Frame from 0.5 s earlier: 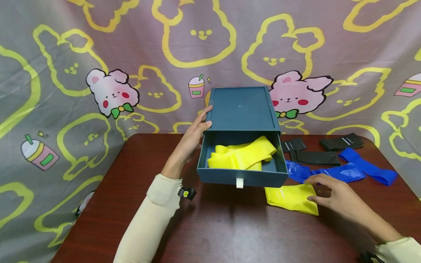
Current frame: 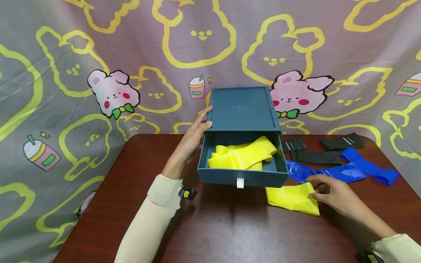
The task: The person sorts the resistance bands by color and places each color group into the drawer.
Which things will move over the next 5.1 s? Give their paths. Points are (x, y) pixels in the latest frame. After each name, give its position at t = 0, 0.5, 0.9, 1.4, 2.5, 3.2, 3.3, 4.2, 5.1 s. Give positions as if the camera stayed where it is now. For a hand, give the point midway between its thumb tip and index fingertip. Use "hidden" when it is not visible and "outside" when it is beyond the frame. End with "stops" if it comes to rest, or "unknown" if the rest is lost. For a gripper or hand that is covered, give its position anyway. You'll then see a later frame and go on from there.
yellow resistance band: (293, 198) (293, 199) (299, 192) (316, 166) (274, 127) (220, 144) (227, 147) (247, 150) (247, 150)
right hand: (308, 190) (306, 190) (310, 179) (324, 150) (280, 96) (231, 119) (240, 127) (262, 165) (237, 186)

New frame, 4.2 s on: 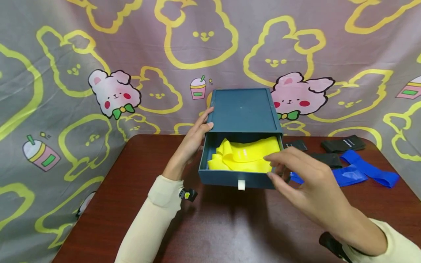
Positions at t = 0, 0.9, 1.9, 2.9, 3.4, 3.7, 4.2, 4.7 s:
teal drawer with white tab: (243, 164) (244, 162) (243, 140) stops
teal drawer with white tab: hidden hidden (240, 157) (241, 158) (242, 163) (242, 170) (242, 177) (244, 178)
right hand: (264, 167) (238, 187) (239, 145) (237, 162) (237, 172) (237, 186) (236, 198) (239, 202)

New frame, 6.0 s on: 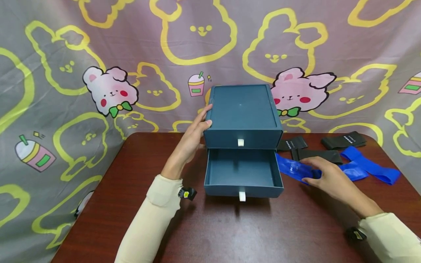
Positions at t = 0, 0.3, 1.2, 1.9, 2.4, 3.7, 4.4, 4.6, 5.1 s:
blue resistance band: (294, 169) (294, 168) (292, 168) (291, 168) (303, 164) (219, 166) (240, 174) (242, 175) (247, 175)
right hand: (301, 171) (301, 174) (306, 178) (307, 166) (313, 150) (224, 157) (260, 178) (263, 178) (303, 163)

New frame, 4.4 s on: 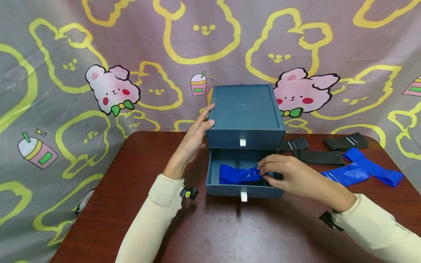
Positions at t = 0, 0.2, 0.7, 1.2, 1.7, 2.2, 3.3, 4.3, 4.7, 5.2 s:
blue resistance band: (241, 175) (244, 175) (250, 176) stops
blue resistance band: (345, 175) (345, 175) (345, 175) (345, 175) (334, 177) (329, 176) (321, 168) (273, 150) (230, 156) (232, 169)
right hand: (262, 179) (265, 179) (305, 164) (330, 169) (323, 175) (318, 179) (326, 154) (275, 130) (230, 135) (240, 155)

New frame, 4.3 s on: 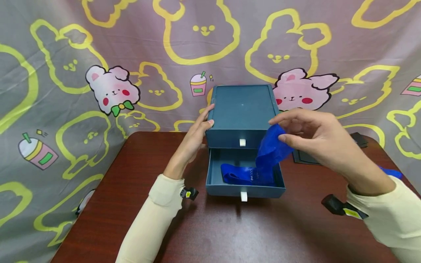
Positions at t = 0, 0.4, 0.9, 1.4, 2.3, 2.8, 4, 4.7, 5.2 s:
blue resistance band: (272, 150) (230, 155) (232, 169) (238, 172) stops
blue resistance band: (391, 172) (391, 172) (391, 172) (391, 172) (391, 172) (391, 172) (356, 156) stops
right hand: (274, 130) (230, 135) (240, 155) (256, 161) (297, 149) (335, 140) (356, 150) (348, 152) (351, 153)

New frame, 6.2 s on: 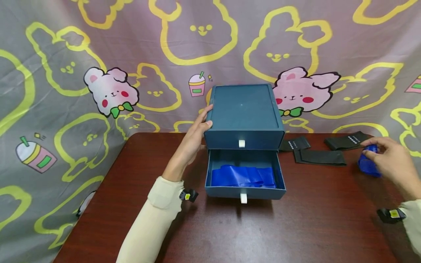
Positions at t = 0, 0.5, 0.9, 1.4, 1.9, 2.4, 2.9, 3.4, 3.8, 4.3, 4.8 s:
teal drawer with white tab: (245, 178) (245, 178) (245, 178) (245, 178) (245, 178) (245, 178) (245, 178) (245, 178) (245, 178) (243, 175) (242, 161)
blue resistance band: (369, 161) (353, 144) (325, 140) (263, 156) (218, 168) (237, 172) (238, 172) (237, 171) (237, 171) (237, 171) hidden
right hand: (366, 148) (367, 126) (337, 123) (268, 141) (221, 159) (252, 167) (262, 167) (258, 196) (248, 203) (237, 196) (238, 167)

